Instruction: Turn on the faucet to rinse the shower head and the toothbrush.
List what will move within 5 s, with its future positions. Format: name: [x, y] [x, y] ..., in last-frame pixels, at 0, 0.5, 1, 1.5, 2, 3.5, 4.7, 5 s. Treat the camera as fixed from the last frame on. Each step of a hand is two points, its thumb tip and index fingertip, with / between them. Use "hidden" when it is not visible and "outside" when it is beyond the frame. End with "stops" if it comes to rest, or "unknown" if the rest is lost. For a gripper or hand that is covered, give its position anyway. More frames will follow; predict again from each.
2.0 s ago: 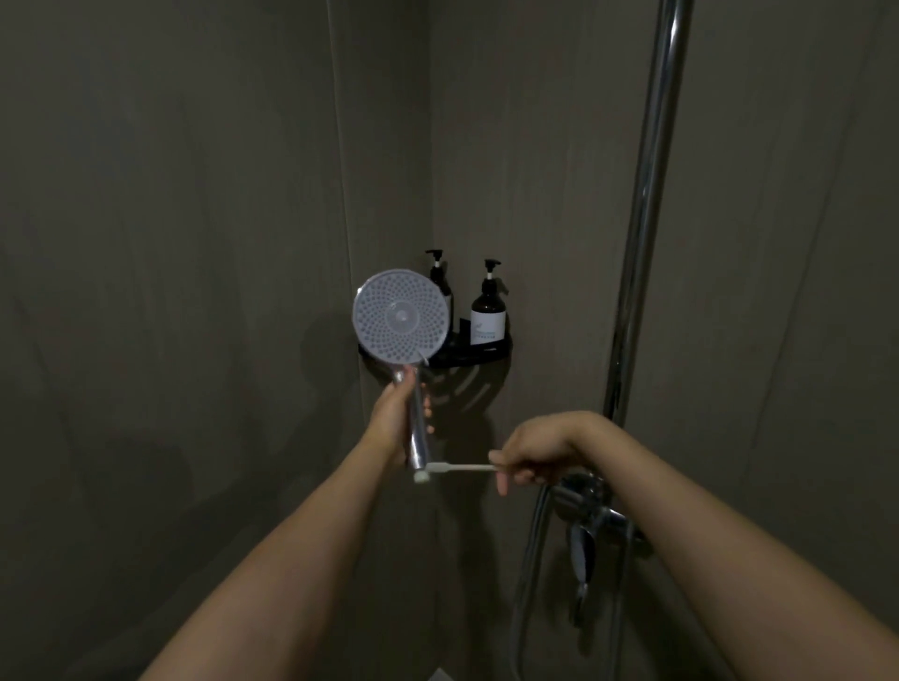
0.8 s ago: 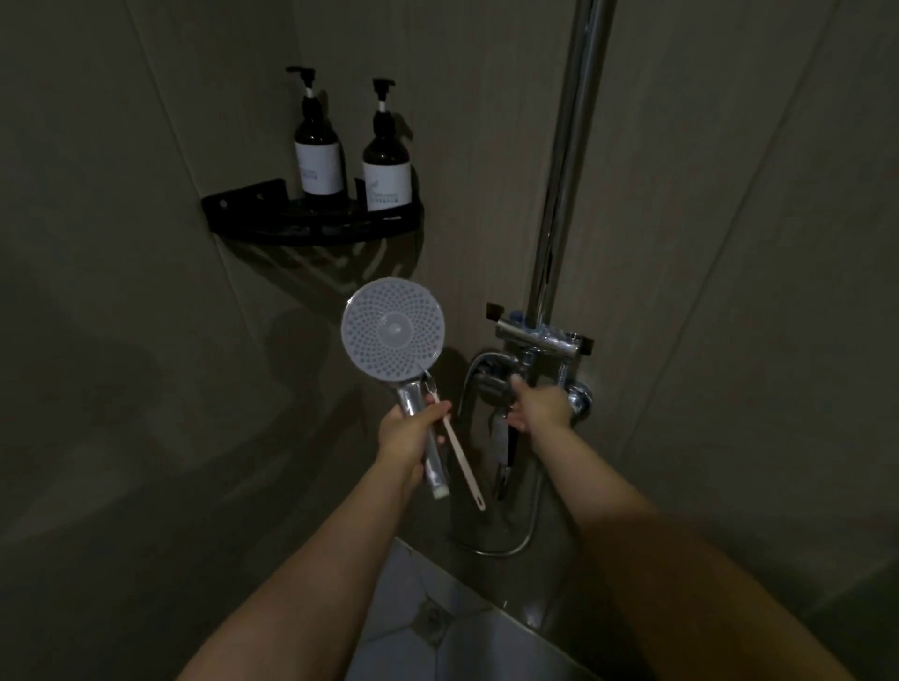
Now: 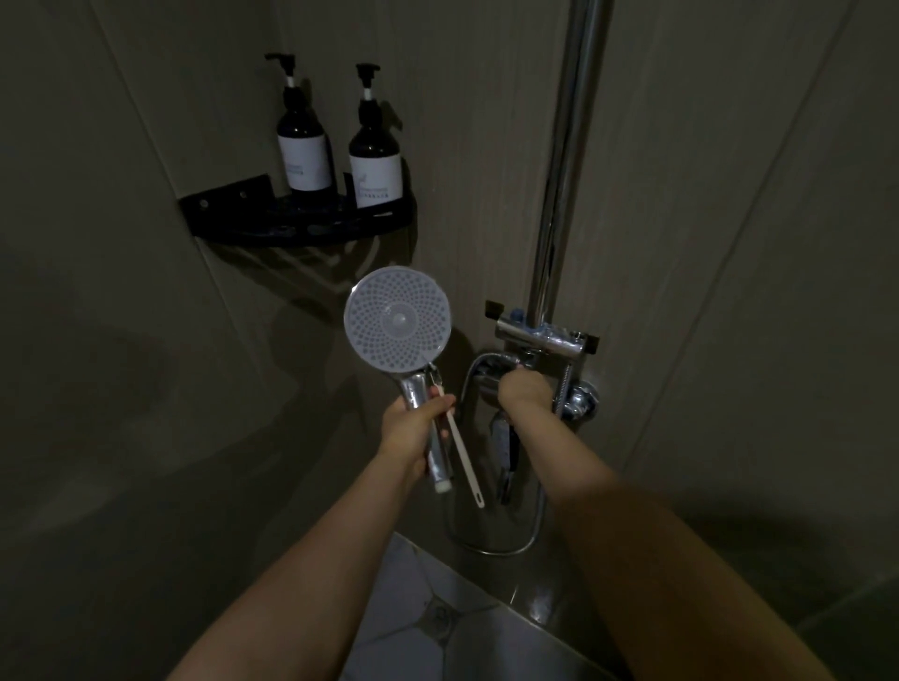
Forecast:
round chrome handheld shower head: [403, 344] [413, 342] [417, 325] [414, 324] [401, 331] [432, 393] [404, 452] [390, 435]
white toothbrush: [458, 440] [463, 439] [465, 425] [455, 425] [449, 432] [472, 486] [520, 535] [475, 508]
left hand: [453, 399]/[442, 391] [460, 398]/[451, 389] [464, 385]/[453, 375] [455, 385]/[446, 376] [450, 391]/[440, 381] [475, 449]/[463, 440] [434, 495]/[429, 500] [422, 477]/[416, 482]
right hand: [516, 376]/[515, 380] [516, 367]/[508, 369] [508, 365]/[497, 368] [507, 375]/[512, 382] [501, 366]/[503, 398] [503, 450]/[502, 457] [522, 546]/[521, 548] [488, 523]/[488, 518]

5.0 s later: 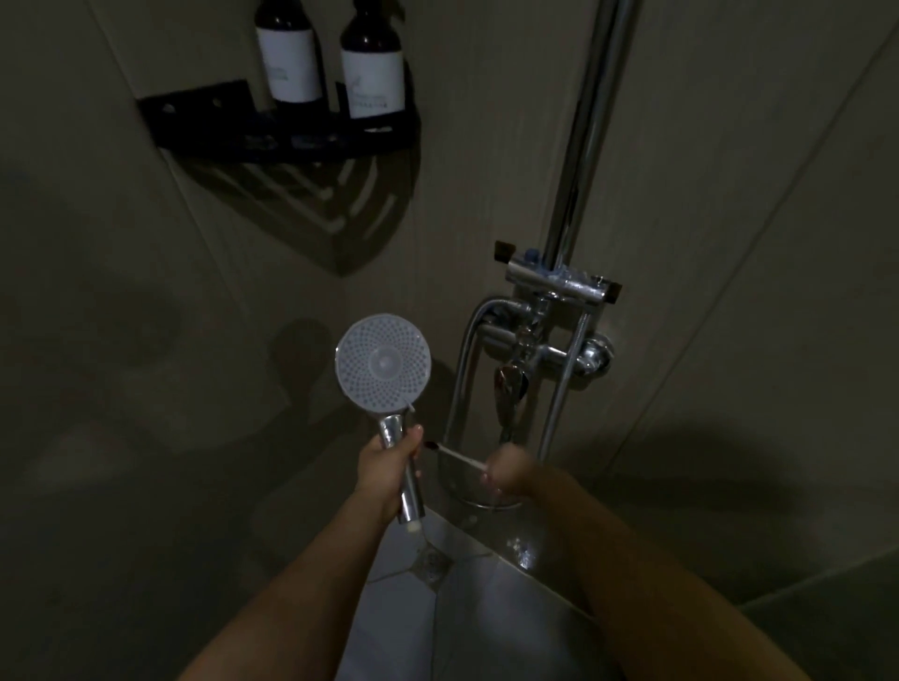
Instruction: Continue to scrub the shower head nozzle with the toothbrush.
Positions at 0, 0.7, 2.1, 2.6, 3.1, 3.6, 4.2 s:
round chrome handheld shower head: [386, 385] [305, 292] [316, 65] [318, 62] [316, 68] [306, 73] [320, 79]
white toothbrush: [475, 463] [442, 386] [309, 89] [343, 68] outside outside [379, 32]
left hand: [420, 429]/[414, 435] [347, 342]/[338, 352] [373, 190]/[348, 195] [373, 182]/[345, 193] [371, 186]/[340, 198] [367, 191]/[336, 204] [370, 197]/[339, 208]
right hand: [488, 479]/[489, 474] [453, 407]/[458, 409] [344, 55]/[346, 120] [364, 33]/[368, 104] [396, 5]/[386, 96] [382, 13]/[384, 98] [381, 61]/[397, 130]

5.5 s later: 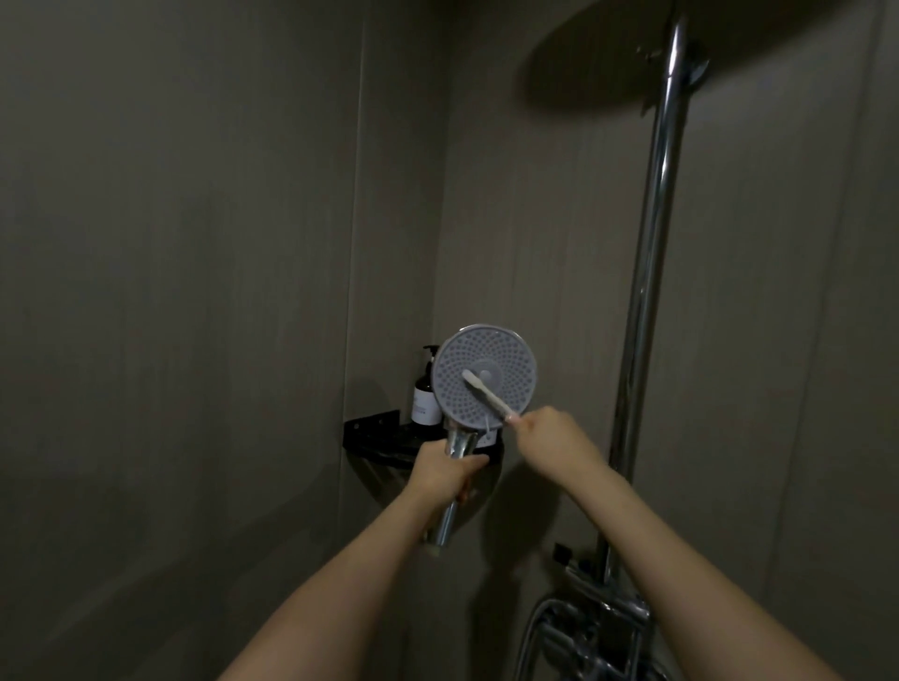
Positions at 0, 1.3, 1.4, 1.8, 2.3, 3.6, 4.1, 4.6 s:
round chrome handheld shower head: [478, 397] [478, 421] [479, 422] [470, 420] [478, 414] [471, 408] [470, 417] [474, 418]
white toothbrush: [501, 406] [556, 388] [512, 433] [496, 462] [522, 418] [535, 445] [538, 450] [501, 435]
left hand: [484, 459]/[472, 462] [484, 484]/[471, 487] [489, 487]/[475, 492] [481, 485]/[471, 492] [486, 478]/[474, 482] [489, 474]/[475, 480] [486, 486]/[473, 496] [486, 486]/[474, 494]
right hand: [519, 403]/[522, 428] [560, 398]/[552, 427] [518, 438]/[522, 467] [505, 463]/[515, 494] [525, 427]/[525, 461] [548, 441]/[551, 477] [556, 443]/[558, 473] [531, 422]/[527, 440]

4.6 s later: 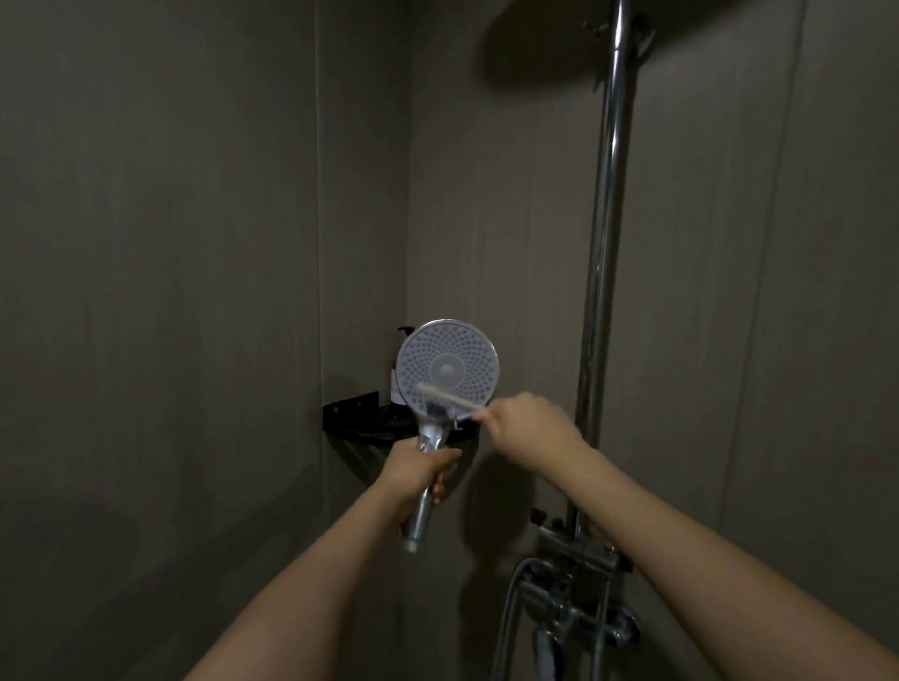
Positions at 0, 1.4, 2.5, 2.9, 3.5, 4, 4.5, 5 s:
round chrome handheld shower head: [442, 390] [439, 387] [444, 379] [446, 380] [409, 373] [400, 380] [383, 380] [406, 392]
white toothbrush: [468, 404] [483, 368] [467, 416] [467, 413] [466, 527] [485, 500] [453, 517] [472, 409]
left hand: [457, 453]/[444, 460] [429, 407]/[447, 453] [398, 393]/[465, 432] [396, 394]/[465, 430] [399, 397]/[431, 431] [392, 406]/[422, 438] [435, 413]/[430, 422] [454, 448]/[447, 448]
right hand: [494, 390]/[493, 408] [490, 371]/[514, 411] [465, 414]/[499, 446] [465, 411]/[496, 443] [467, 526]/[508, 529] [477, 494]/[518, 506] [464, 508]/[509, 523] [477, 408]/[513, 441]

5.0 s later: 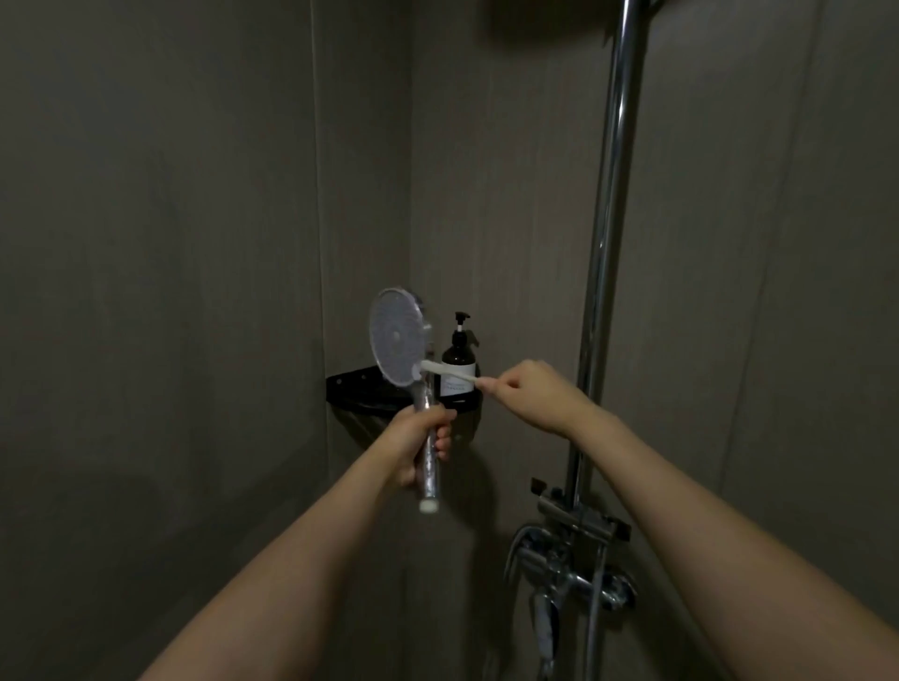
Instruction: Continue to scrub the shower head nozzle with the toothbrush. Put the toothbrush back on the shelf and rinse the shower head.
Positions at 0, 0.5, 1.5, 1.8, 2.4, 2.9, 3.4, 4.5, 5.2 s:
round chrome handheld shower head: [405, 361] [438, 359] [399, 352] [378, 348] [373, 359] [363, 370] [331, 364] [320, 332] [332, 342]
white toothbrush: [469, 378] [483, 399] [457, 472] [456, 484] [473, 477] [492, 437] [442, 393] [399, 392] [388, 386]
left hand: [453, 417]/[445, 416] [407, 371]/[464, 400] [378, 366]/[432, 389] [381, 373]/[411, 387] [380, 389]/[403, 406] [370, 399]/[392, 416] [339, 393]/[354, 405] [322, 354]/[331, 365] [336, 364]/[345, 377]
right hand: [474, 377]/[510, 409] [480, 405]/[513, 436] [456, 464]/[498, 482] [455, 476]/[501, 487] [470, 476]/[511, 497] [496, 435]/[517, 472] [451, 403]/[449, 403] [403, 384]/[400, 388] [386, 363]/[384, 383]

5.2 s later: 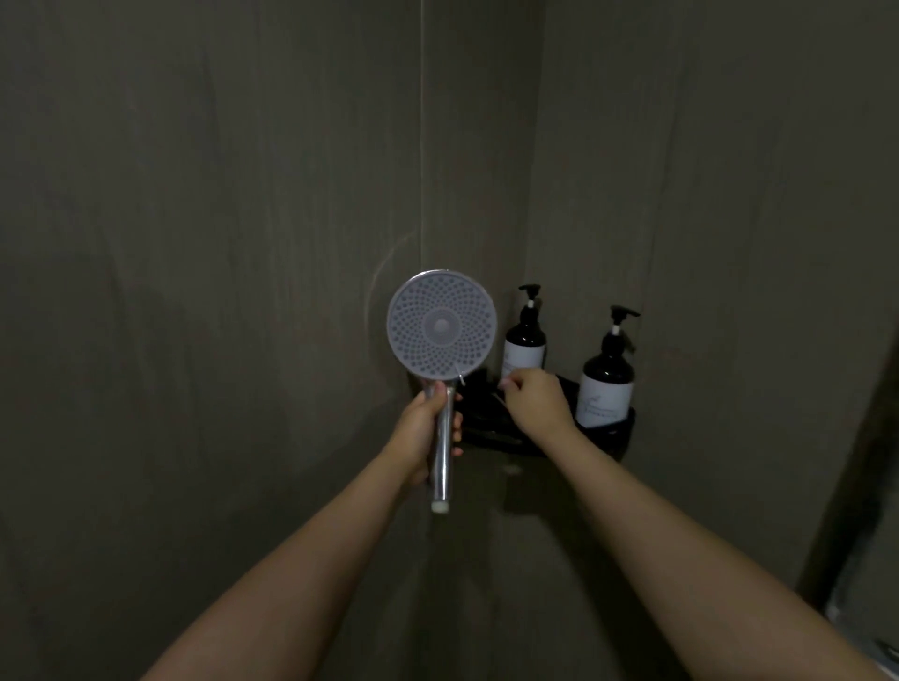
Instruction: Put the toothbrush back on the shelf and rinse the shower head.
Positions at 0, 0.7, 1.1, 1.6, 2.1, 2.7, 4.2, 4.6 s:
round chrome handheld shower head: [441, 350] [647, 633] outside outside outside outside outside outside
white toothbrush: [503, 403] [520, 419] [520, 419] hidden hidden hidden hidden hidden
left hand: [447, 382]/[460, 400] outside outside outside outside outside outside outside
right hand: [509, 377]/[506, 404] [700, 614]/[677, 605] outside outside outside outside outside outside

